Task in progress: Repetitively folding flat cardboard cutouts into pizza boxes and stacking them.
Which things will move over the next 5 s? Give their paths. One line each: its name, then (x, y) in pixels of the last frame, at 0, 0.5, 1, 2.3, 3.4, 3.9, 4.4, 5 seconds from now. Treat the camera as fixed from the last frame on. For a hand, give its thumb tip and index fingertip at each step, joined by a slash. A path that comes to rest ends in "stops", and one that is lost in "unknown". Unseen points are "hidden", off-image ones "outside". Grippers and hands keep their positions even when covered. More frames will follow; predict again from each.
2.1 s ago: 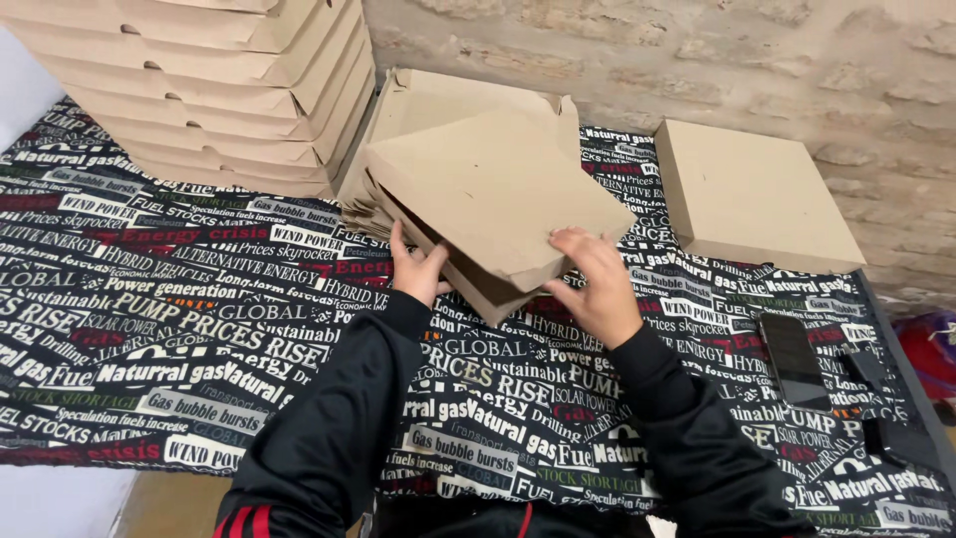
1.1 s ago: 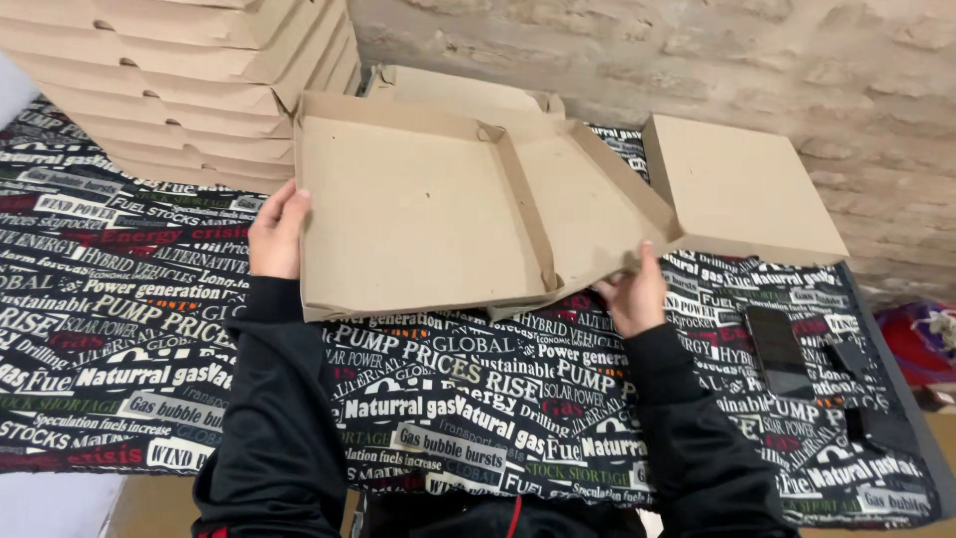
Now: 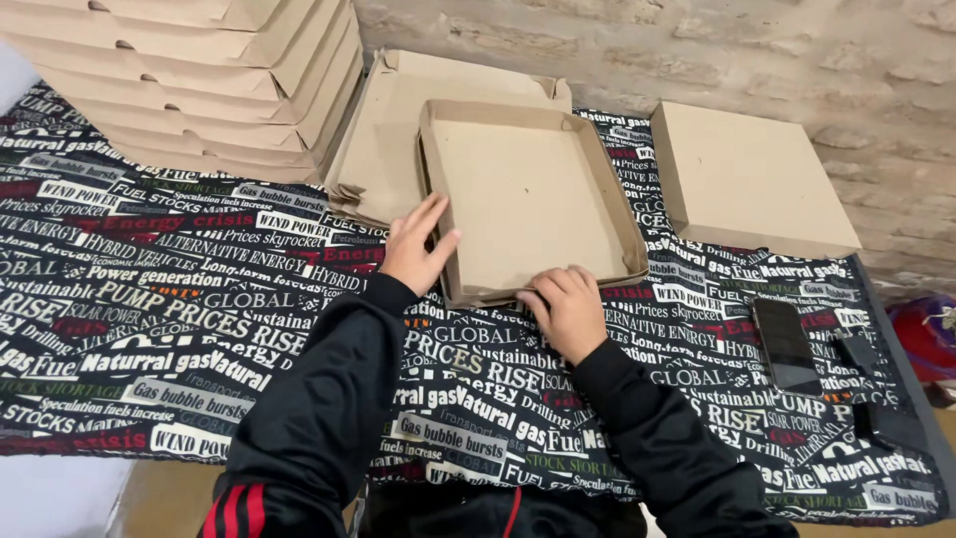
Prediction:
brown cardboard pizza box: (529, 197) (531, 195) (558, 205) (466, 208) (541, 201) (537, 208) (495, 201) (531, 203)
left hand: (452, 229)/(441, 200) (444, 244)/(428, 220) (480, 277)/(461, 230) (338, 202)/(360, 201) (447, 244)/(423, 217) (414, 227)/(416, 220) (367, 199)/(349, 182) (422, 230)/(412, 213)
right hand: (515, 297)/(526, 282) (509, 313)/(517, 284) (512, 291)/(522, 278) (541, 288)/(531, 294) (525, 300)/(524, 274) (522, 298)/(515, 298) (606, 264)/(603, 244) (529, 307)/(528, 283)

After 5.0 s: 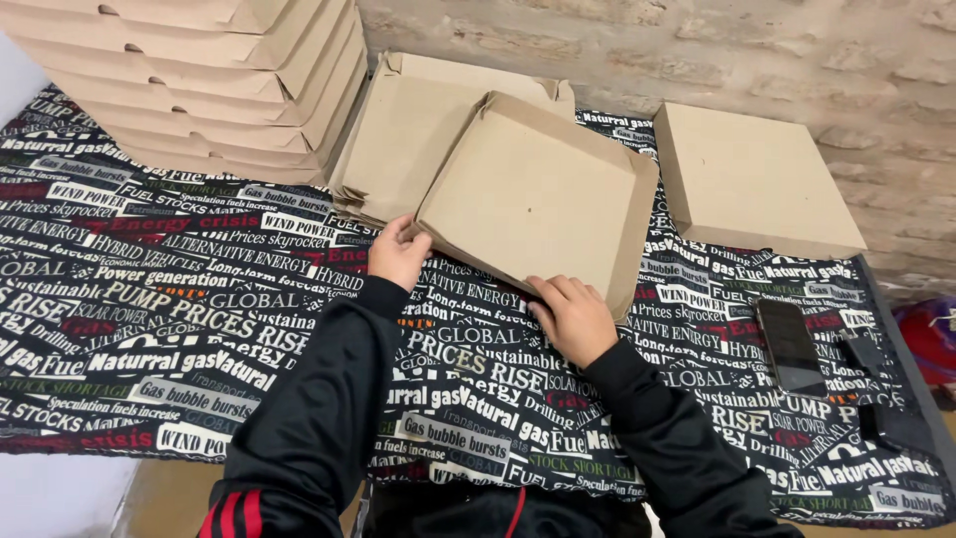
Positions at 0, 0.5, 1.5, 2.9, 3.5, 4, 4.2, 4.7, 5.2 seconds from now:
brown cardboard pizza box: (535, 206) (533, 206) (511, 215) (530, 199) (482, 167) (423, 131) (432, 124) (482, 89) (482, 89)
left hand: (427, 233)/(416, 216) (430, 240)/(413, 221) (390, 214)/(380, 197) (424, 241)/(418, 221) (420, 225)/(432, 230) (424, 234)/(420, 236) stops
right hand: (533, 309)/(531, 285) (531, 312)/(529, 291) (580, 278)/(582, 265) (547, 301)/(545, 281) (557, 238)/(541, 216) (456, 233)/(460, 211) (466, 248)/(469, 219) (702, 249)/(749, 226) (762, 203)/(775, 233)

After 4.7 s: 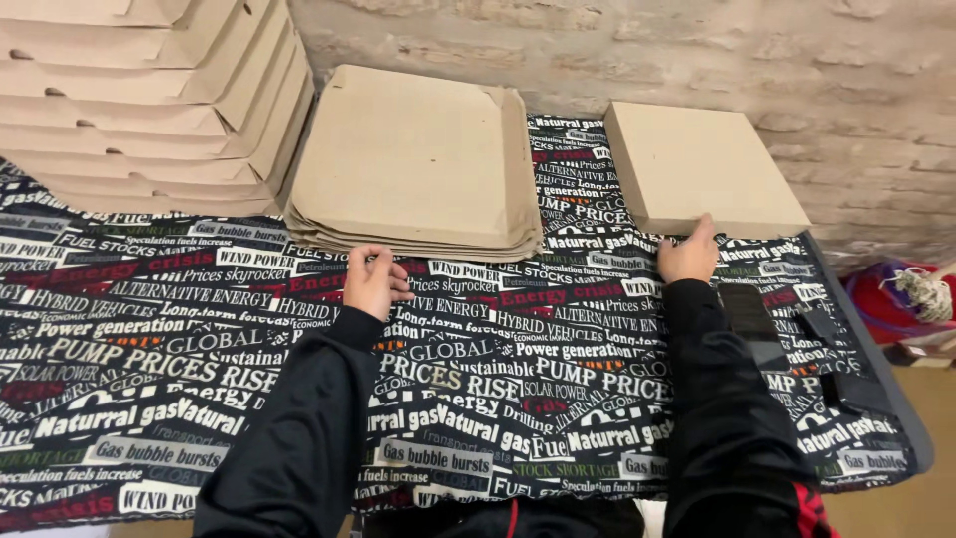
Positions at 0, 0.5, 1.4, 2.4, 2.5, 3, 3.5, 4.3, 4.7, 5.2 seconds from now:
brown cardboard pizza box: (702, 169) (708, 166) (424, 197) (512, 137) (516, 135) (500, 196) (478, 209) (526, 217) (528, 212) (520, 210)
left hand: (386, 254)/(383, 253) (387, 258)/(385, 254) (365, 240)/(355, 238) (338, 248)/(301, 208) (329, 248)/(294, 205) (315, 257)/(297, 217) (351, 238)/(334, 197) (440, 227)/(436, 207) (434, 263)/(434, 245) (437, 263)/(432, 252)
right hand: (663, 240)/(704, 214) (714, 190)/(730, 217) (474, 300)/(475, 294) (671, 162)/(700, 138) (710, 159)/(738, 140) (695, 213)/(724, 199) (600, 273)/(616, 261) (537, 314)/(549, 290) (528, 290)/(529, 286) (527, 287)/(526, 283)

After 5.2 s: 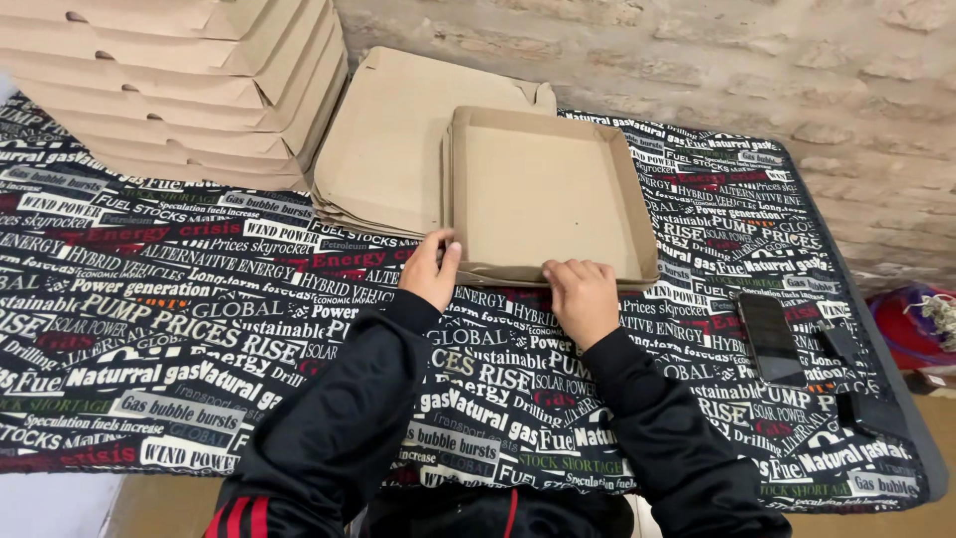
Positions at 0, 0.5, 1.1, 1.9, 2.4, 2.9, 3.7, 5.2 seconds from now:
brown cardboard pizza box: (547, 197) (557, 214) (457, 209) (487, 234) (516, 213) (545, 218) (541, 225) (522, 219)
left hand: (456, 247)/(452, 236) (469, 261)/(455, 228) (313, 201)/(305, 193) (367, 205)/(375, 210) (389, 212)/(395, 202) (441, 242)/(430, 216) (416, 239)/(419, 227) (388, 228)/(392, 219)
right hand: (545, 278)/(544, 274) (516, 295)/(524, 268) (596, 259)/(580, 258) (536, 309)/(524, 313) (563, 297)/(571, 270) (533, 310)/(536, 297) (532, 318)/(529, 304) (533, 326)/(525, 300)

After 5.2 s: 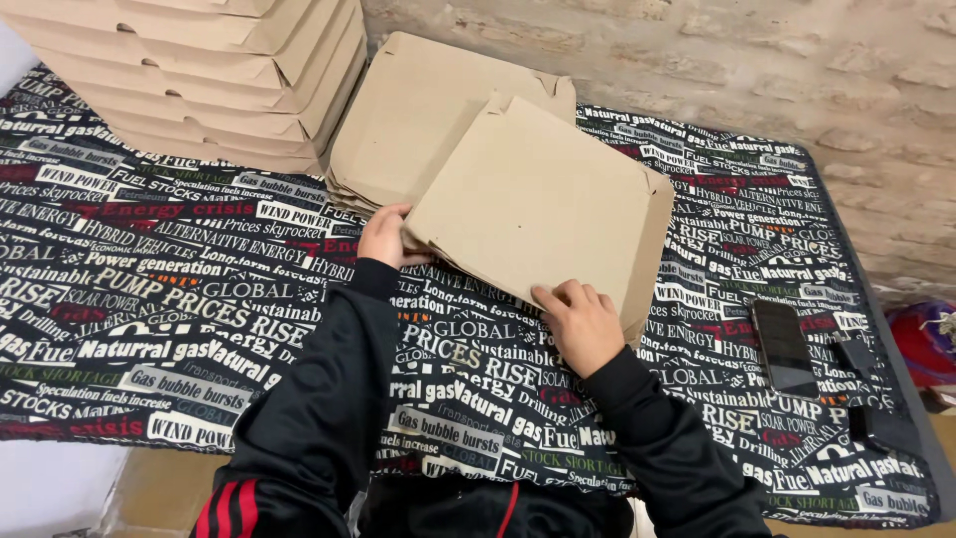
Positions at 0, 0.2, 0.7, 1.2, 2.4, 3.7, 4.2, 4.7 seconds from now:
brown cardboard pizza box: (538, 212) (538, 211) (502, 170) (449, 120) (431, 121) stops
left hand: (402, 215)/(407, 207) (410, 213)/(410, 215) (364, 192)/(394, 197) (377, 201)/(376, 204) (414, 217)/(411, 212) (393, 177)/(383, 165) unknown
right hand: (544, 321)/(537, 294) (560, 305)/(540, 290) (552, 232)/(527, 203) (469, 221)/(472, 199) (752, 325)/(804, 313) (526, 305)/(529, 279) (525, 304)/(528, 279) (540, 281)/(548, 259)

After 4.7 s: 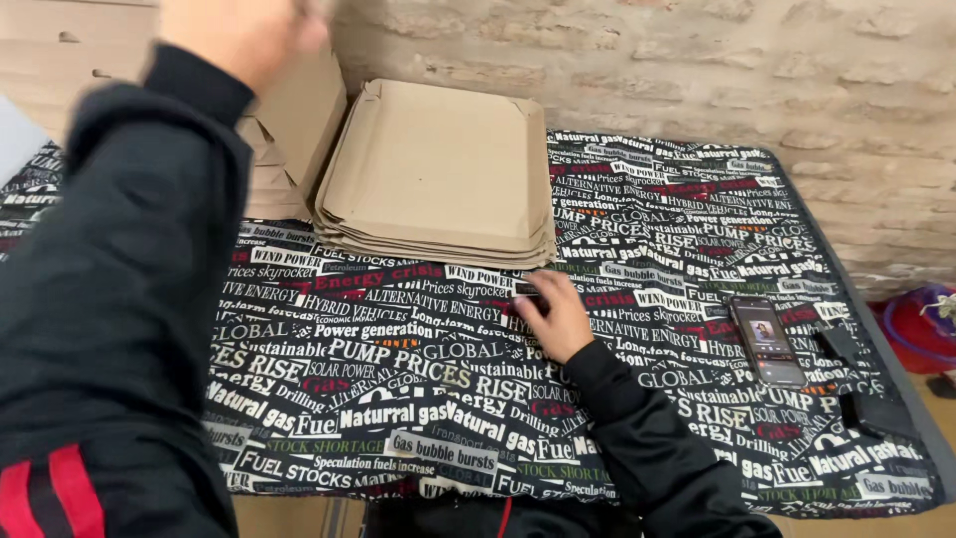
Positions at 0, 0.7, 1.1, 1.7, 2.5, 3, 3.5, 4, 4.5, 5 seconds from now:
brown cardboard pizza box: (293, 82) (534, 215) (538, 196) (578, 191) (499, 220) (517, 231) (524, 232) (523, 232) (454, 239) (515, 235)
left hand: (345, 47)/(325, 28) (469, 294)/(477, 262) (479, 238)/(451, 217) (445, 240)/(433, 205) (429, 231)/(402, 212) (432, 260)/(424, 250) (432, 287)/(419, 264) (424, 287)/(416, 269) (342, 244)/(317, 235) (416, 267)/(399, 247)
right hand: (520, 304)/(526, 282) (639, 273)/(666, 259) (569, 301)/(592, 260) (666, 275)/(671, 252) (474, 359)/(457, 367) (515, 327)/(520, 308) (498, 323)/(506, 312) (499, 332)/(498, 315) (569, 294)/(552, 296) (507, 339)/(507, 310)

